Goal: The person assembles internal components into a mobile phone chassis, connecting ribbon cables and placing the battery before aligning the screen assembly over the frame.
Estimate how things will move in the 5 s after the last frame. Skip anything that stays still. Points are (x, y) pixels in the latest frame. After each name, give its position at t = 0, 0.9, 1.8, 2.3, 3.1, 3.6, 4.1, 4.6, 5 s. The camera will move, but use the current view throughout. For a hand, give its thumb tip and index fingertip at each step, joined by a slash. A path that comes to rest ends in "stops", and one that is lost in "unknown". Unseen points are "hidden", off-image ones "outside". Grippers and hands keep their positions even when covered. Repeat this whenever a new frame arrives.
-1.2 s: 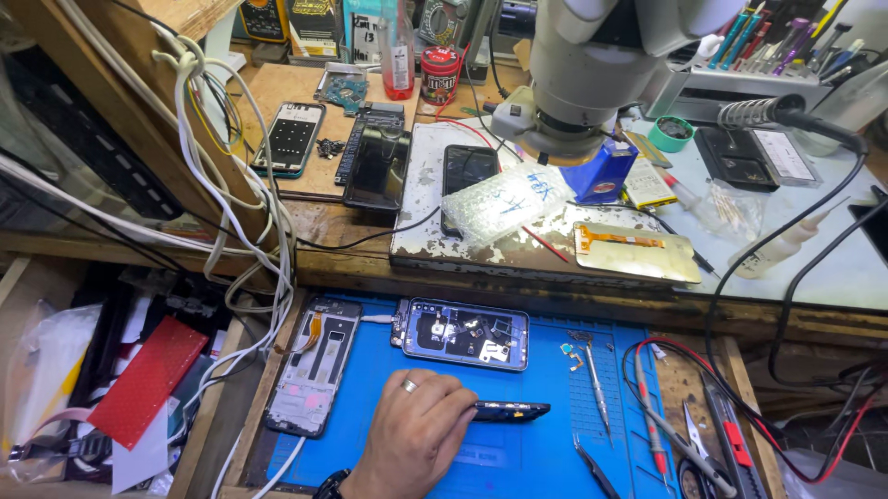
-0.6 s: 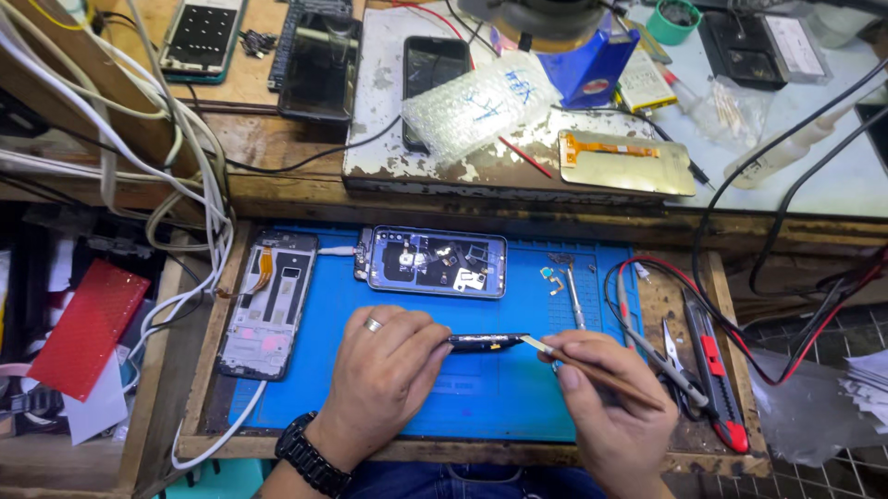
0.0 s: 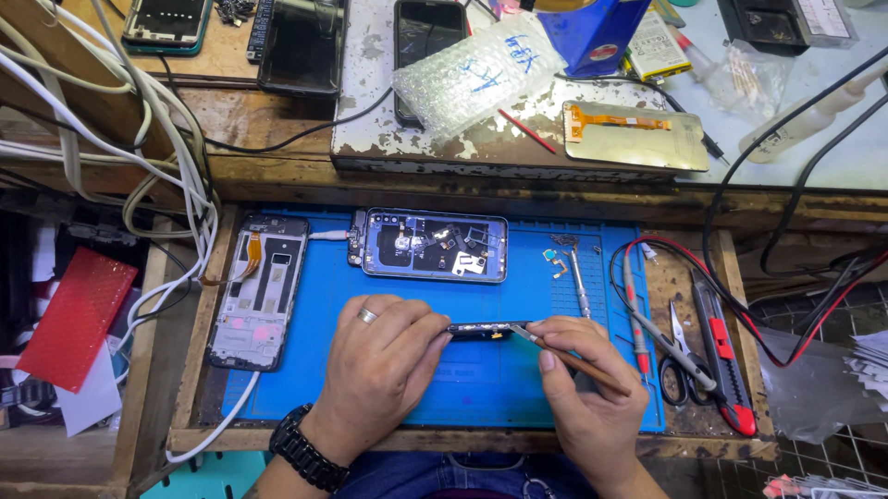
scalpel with brown handle: (572, 360) (531, 360) (529, 355) (525, 355) (534, 350) (536, 347) (539, 345) (536, 341) (531, 339)
right hand: (542, 357)/(547, 337) (538, 383)/(529, 367) (538, 381)/(530, 365) (535, 379)/(525, 362) (543, 372)/(533, 358) (546, 373)/(533, 357) (546, 372)/(533, 361) (546, 365)/(534, 354) (550, 360)/(537, 349)

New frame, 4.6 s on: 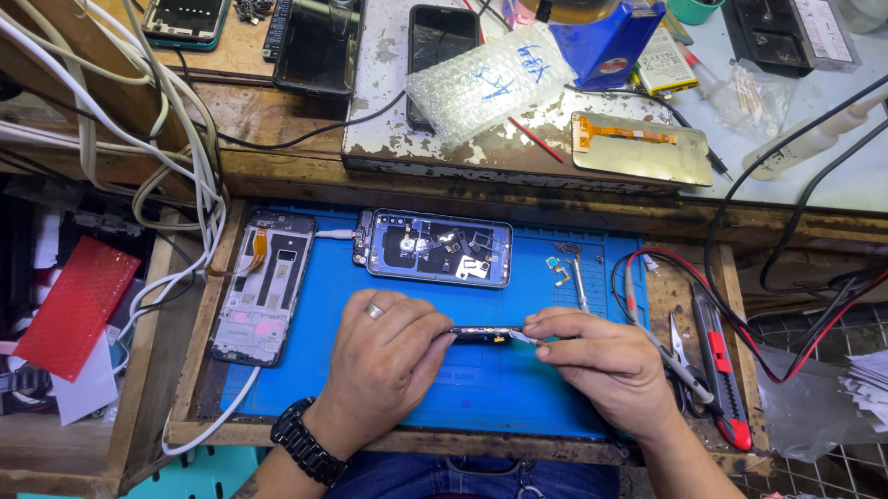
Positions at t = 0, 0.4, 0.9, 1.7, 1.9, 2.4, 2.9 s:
scalpel with brown handle: (541, 344) (536, 341) (536, 341) (581, 353) (581, 345) (571, 355) (566, 346)
right hand: (550, 368)/(539, 356) (553, 363)/(542, 351) (552, 363)/(541, 354) (550, 357)/(542, 341) (555, 352)/(549, 332) (539, 355)/(539, 338) (539, 358)/(536, 337)

